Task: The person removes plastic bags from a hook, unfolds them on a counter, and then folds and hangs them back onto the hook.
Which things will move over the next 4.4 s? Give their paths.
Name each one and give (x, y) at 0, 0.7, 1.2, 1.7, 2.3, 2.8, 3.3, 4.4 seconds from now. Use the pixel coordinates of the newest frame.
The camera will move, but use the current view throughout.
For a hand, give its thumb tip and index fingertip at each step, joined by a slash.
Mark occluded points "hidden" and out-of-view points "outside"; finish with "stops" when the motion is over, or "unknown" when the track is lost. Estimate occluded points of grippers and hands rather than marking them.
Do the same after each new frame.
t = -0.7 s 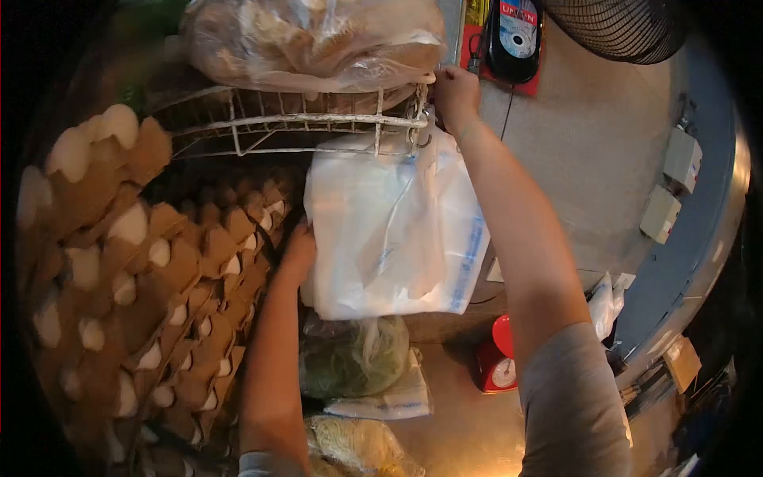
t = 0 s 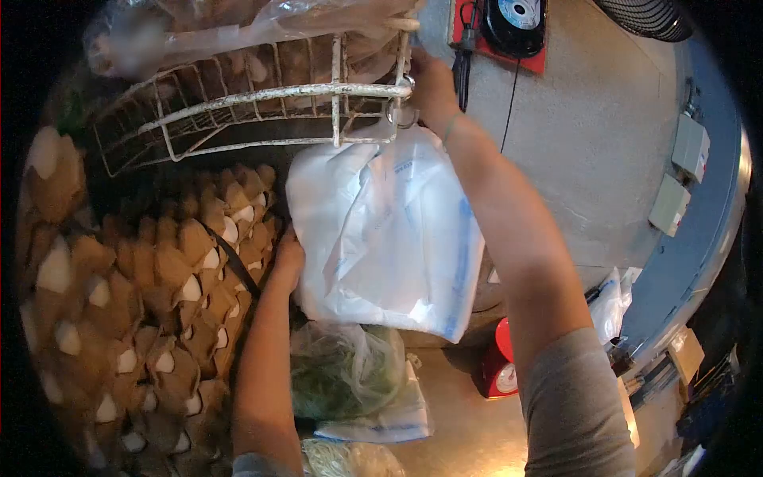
bunch of white plastic bags with blue print: (384, 233) (386, 226) (390, 227) (373, 226) (409, 216) (402, 219) (393, 215) (400, 289)
black power cord with plug: (487, 311) (487, 311) (487, 311) (505, 317) (514, 283) (533, 271) (533, 271) (460, 328)
left hand: (303, 229)/(305, 221) (384, 252)/(356, 232) (347, 261)/(333, 221) (356, 274)/(340, 254) (412, 239)/(436, 212) (434, 238)/(443, 219) (418, 246)/(415, 212) (387, 375)/(387, 340)
right hand: (398, 65)/(399, 54) (434, 150)/(432, 159) (440, 156)/(433, 163) (484, 185)/(490, 184) (533, 284)/(529, 296) (529, 345)/(533, 336) (527, 340)/(541, 324) (523, 279)/(526, 276)

